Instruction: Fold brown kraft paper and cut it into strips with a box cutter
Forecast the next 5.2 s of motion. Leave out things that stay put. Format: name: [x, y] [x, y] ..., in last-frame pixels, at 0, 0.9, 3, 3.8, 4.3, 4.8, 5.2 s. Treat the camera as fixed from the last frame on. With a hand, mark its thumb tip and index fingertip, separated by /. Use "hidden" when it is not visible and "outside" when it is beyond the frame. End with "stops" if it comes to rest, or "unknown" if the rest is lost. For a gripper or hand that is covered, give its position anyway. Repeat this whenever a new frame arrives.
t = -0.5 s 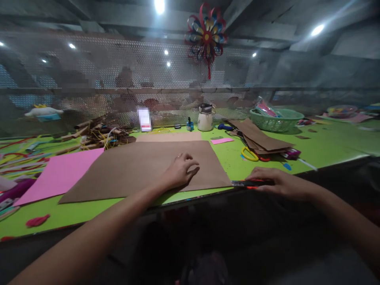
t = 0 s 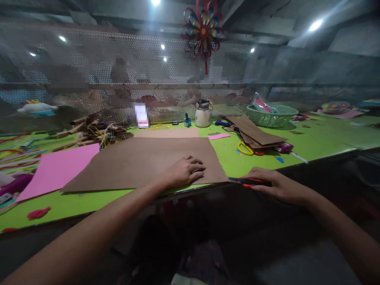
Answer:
large brown kraft paper: [151, 162] [147, 163] [159, 166] [157, 165] stops
red and black box cutter: [249, 183] [249, 188] [244, 188] [238, 191] [232, 193] [213, 195] [201, 199]
left hand: [204, 175]/[208, 172] [204, 175]/[208, 172] [187, 176]/[189, 178] stops
right hand: [253, 188]/[241, 180] [253, 193]/[241, 186] [247, 196]/[235, 185] [240, 198]/[229, 188] [233, 199]/[223, 189] [214, 202]/[205, 192] [200, 205]/[192, 197]

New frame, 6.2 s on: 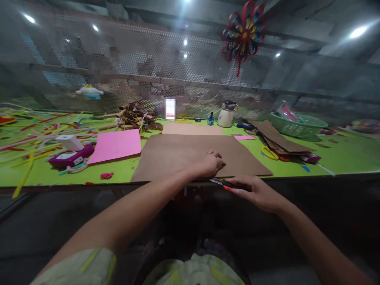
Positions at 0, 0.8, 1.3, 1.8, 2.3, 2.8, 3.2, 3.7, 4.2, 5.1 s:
large brown kraft paper: [195, 154] [203, 157] [203, 157] [203, 158] [206, 158] [206, 159] [208, 160] [208, 160] stops
red and black box cutter: [232, 185] [239, 190] [235, 189] [224, 189] [207, 192] [194, 194] [187, 195] [182, 196] [178, 197] [167, 196]
left hand: [224, 166]/[224, 168] [184, 165]/[189, 163] [184, 165]/[189, 164] [184, 166]/[188, 164] [184, 167]/[188, 165] [184, 168]/[188, 166] [184, 168]/[188, 167] [183, 168]/[188, 165] [180, 171]/[187, 166] [180, 170]/[187, 166]
right hand: [232, 191]/[223, 184] [242, 195]/[232, 187] [237, 195]/[228, 187] [226, 195]/[217, 188] [208, 197]/[199, 191] [195, 199]/[187, 194] [187, 201]/[179, 196] [181, 201]/[174, 196] [179, 201]/[171, 196] [167, 202]/[156, 196]

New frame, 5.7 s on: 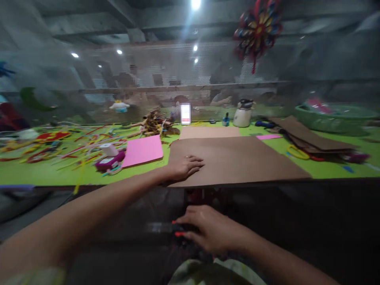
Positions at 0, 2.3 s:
large brown kraft paper: [226, 159] [218, 153]
left hand: [200, 170]/[206, 166] [211, 156]/[214, 155]

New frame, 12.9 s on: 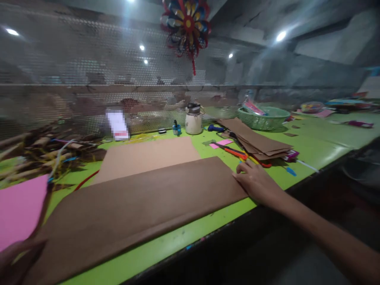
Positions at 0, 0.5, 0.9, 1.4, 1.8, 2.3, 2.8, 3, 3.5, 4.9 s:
large brown kraft paper: [148, 206] [165, 205] [163, 207] [164, 207] [148, 210] [155, 213] [149, 214] [146, 213] [147, 207] [157, 225]

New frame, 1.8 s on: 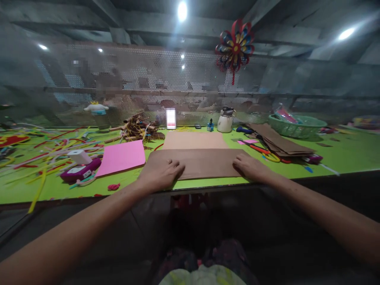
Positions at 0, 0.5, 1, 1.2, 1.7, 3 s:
large brown kraft paper: [196, 163] [202, 163] [199, 161] [197, 162] [195, 162] [205, 165]
left hand: [179, 173]/[179, 172] [189, 176]/[188, 179] [207, 187]/[201, 177] [210, 194]/[203, 175] [208, 193]/[205, 174] [162, 206]/[154, 183]
right hand: [236, 166]/[237, 167] [207, 173]/[213, 171] [204, 172]/[205, 167] [226, 168]/[226, 164] [267, 168]/[267, 167] [215, 194]/[213, 179]

